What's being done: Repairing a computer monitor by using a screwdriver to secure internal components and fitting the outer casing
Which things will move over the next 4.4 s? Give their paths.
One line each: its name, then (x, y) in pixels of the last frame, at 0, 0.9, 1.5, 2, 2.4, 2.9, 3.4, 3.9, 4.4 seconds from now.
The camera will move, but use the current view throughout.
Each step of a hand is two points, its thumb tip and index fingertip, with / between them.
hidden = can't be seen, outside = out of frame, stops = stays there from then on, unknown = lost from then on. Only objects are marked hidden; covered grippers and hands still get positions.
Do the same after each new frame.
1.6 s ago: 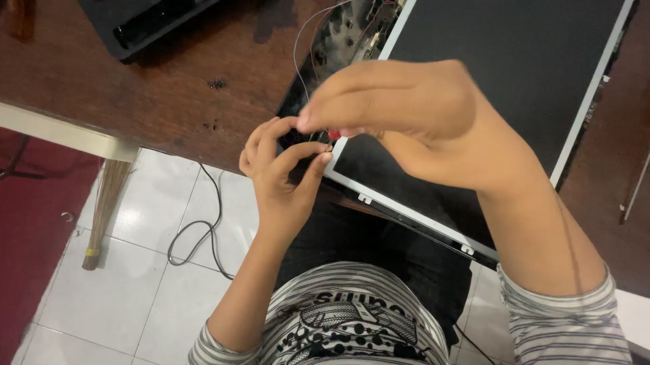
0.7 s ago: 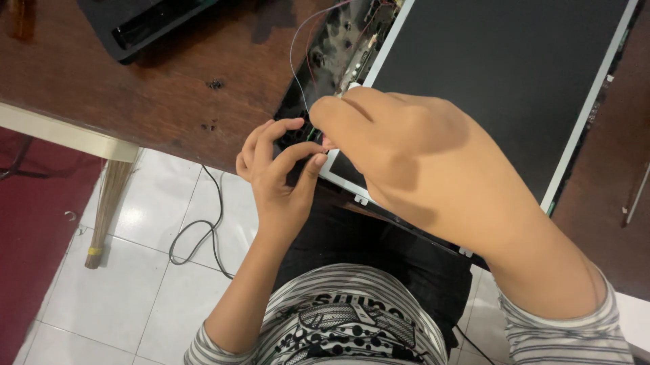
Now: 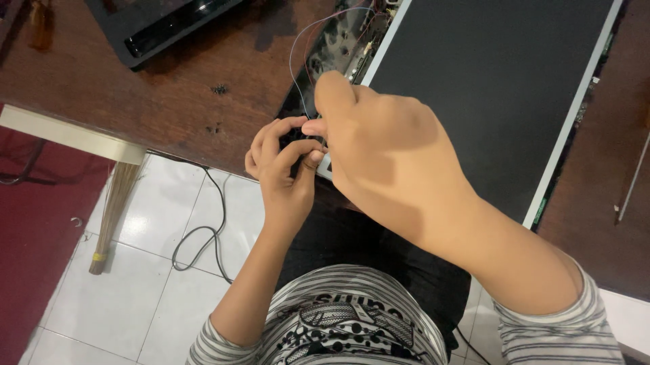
screwdriver with clear and red handle: hidden (306, 129) (310, 115) (321, 98) (318, 97) (315, 110) (326, 101) (326, 108) (332, 113)
left hand: (317, 148)/(323, 153) (319, 146)/(315, 141) (315, 144)/(321, 151) (188, 144)/(190, 122) (199, 140)/(201, 122) (204, 132)/(208, 126) (205, 132)/(204, 132) (191, 141)/(195, 146) (266, 176)/(258, 176)
right hand: (325, 125)/(345, 127) (304, 130)/(294, 145) (313, 112)/(291, 99) (313, 105)/(320, 92) (299, 110)/(308, 112) (294, 120)/(309, 132) (301, 120)/(325, 111) (314, 122)/(318, 135) (305, 133)/(305, 139)

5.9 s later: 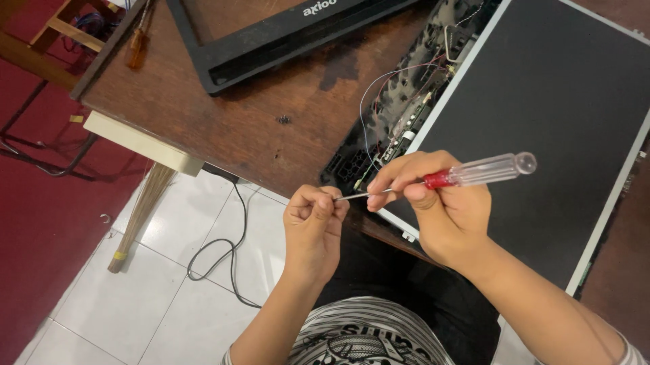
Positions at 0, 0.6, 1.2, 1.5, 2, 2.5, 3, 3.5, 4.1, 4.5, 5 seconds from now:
screwdriver with clear and red handle: (442, 179) (473, 202) (467, 227) (463, 222) (457, 225) (443, 226) (451, 222) (434, 218) (458, 236) (448, 236) (439, 240)
small black screw: (335, 199) (392, 231) (421, 253) (417, 248) (411, 246) hidden hidden hidden hidden hidden hidden
left hand: (324, 200)/(324, 210) (373, 230)/(376, 231) (382, 244)/(394, 243) (390, 247)/(405, 242) (397, 239)/(397, 235) (400, 240)/(406, 239) (414, 237)/(405, 234) (414, 241)/(412, 235) (419, 241)/(414, 238) (417, 241)/(412, 238) (408, 239)/(417, 238)
right hand: (411, 189)/(397, 186) (450, 214)/(423, 214) (451, 227)/(436, 242) (448, 221)/(433, 235) (433, 227)/(426, 234) (416, 234)/(438, 235) (413, 236)/(423, 233) (418, 236)/(432, 239) (422, 244)/(422, 246) (412, 246)/(420, 244) (421, 248)/(431, 253)

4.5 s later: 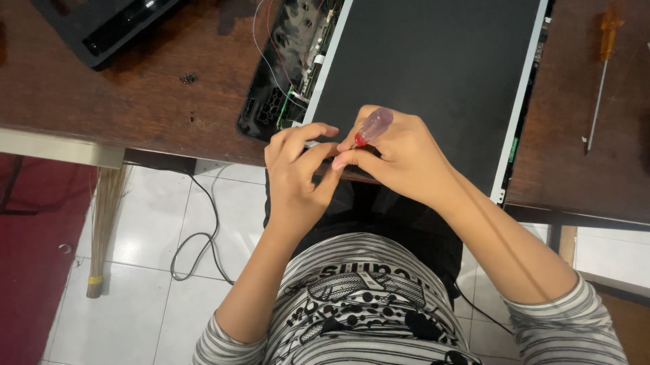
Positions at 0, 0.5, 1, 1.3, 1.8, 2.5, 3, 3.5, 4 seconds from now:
screwdriver with clear and red handle: (365, 136) (357, 142) (349, 139) (364, 138) (352, 140) (350, 145) (346, 142) (352, 143) (358, 144)
right hand: (333, 157)/(342, 153) (341, 155)/(354, 159) (382, 147)/(363, 69) (395, 117)/(356, 114) (412, 123)/(340, 129) (355, 101)/(399, 131) (407, 104)/(364, 125) (436, 142)/(366, 149) (347, 162)/(339, 132)

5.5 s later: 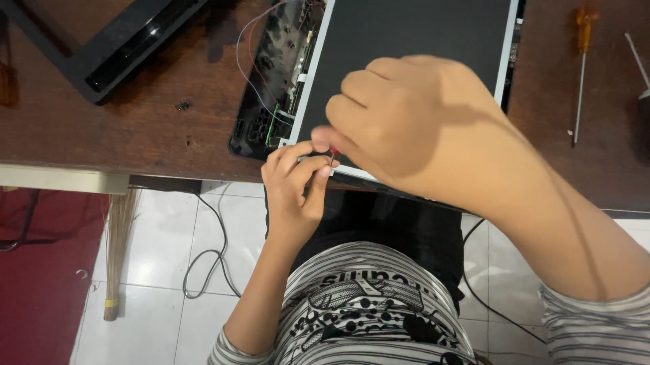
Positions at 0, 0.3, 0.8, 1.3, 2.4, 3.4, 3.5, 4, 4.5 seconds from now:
screwdriver with clear and red handle: (334, 151) (330, 146) hidden hidden (326, 162) hidden hidden (308, 160) (327, 135)
left hand: (325, 166)/(336, 165) (323, 167)/(335, 166) (318, 170)/(314, 165) (322, 157)/(322, 158) (315, 149)/(324, 169) (315, 148)/(321, 171) (316, 145)/(340, 164) (191, 162)/(190, 156) (197, 149)/(188, 145)
right hand: (315, 124)/(370, 133) (370, 120)/(340, 133) (320, 117)/(320, 138) (296, 141)/(354, 136) (343, 125)/(324, 141) (332, 138)/(315, 152) (348, 144)/(335, 149) (306, 176)/(346, 165) (306, 152)/(338, 149)

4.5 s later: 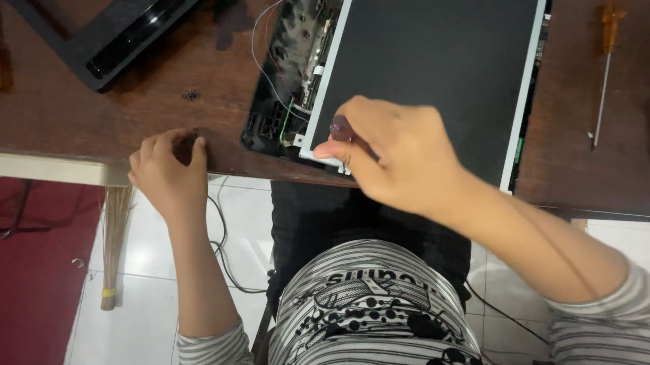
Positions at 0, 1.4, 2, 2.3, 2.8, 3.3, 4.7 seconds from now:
screwdriver with clear and red handle: (341, 131) (397, 158) (429, 170) (488, 163) (491, 179) (468, 220) (494, 194)
small black screw: hidden (293, 189) (332, 192) (381, 197) (450, 203) hidden hidden
left hand: (198, 140)/(188, 135) (280, 192)/(294, 189) (323, 192)/(330, 191) (404, 190)/(405, 189) (423, 204)/(441, 202) (418, 204)/(439, 201) (451, 203)/(445, 194)
right hand: (319, 148)/(352, 146) (333, 175)/(318, 180) (371, 177)/(344, 187) (431, 184)/(420, 186) (461, 193)/(453, 198) (457, 208)/(447, 206) (447, 205)/(459, 201)

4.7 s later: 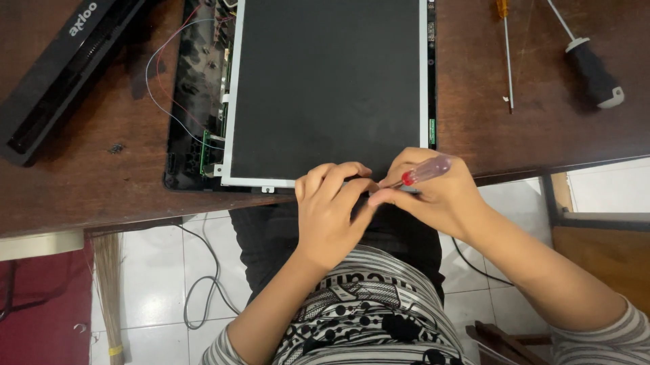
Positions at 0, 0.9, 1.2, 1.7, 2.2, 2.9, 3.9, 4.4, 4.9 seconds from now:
screwdriver with clear and red handle: (412, 176) (410, 186) (409, 184) (397, 180) (394, 176) (410, 187) (390, 183) stops
left hand: (379, 194)/(373, 186) (373, 192)/(380, 191) (345, 184)/(352, 164) (386, 185)/(411, 171) (394, 185)/(399, 170) (405, 189)/(408, 182) (391, 186)/(395, 166) (389, 195)/(389, 169) (398, 175)/(400, 196)
right hand: (371, 197)/(384, 190) (382, 187)/(379, 195) (374, 192)/(389, 193) (388, 188)/(378, 179) (428, 186)/(402, 137) (405, 201)/(456, 185) (448, 162)/(392, 173) (450, 180)/(401, 173) (435, 152)/(438, 182)

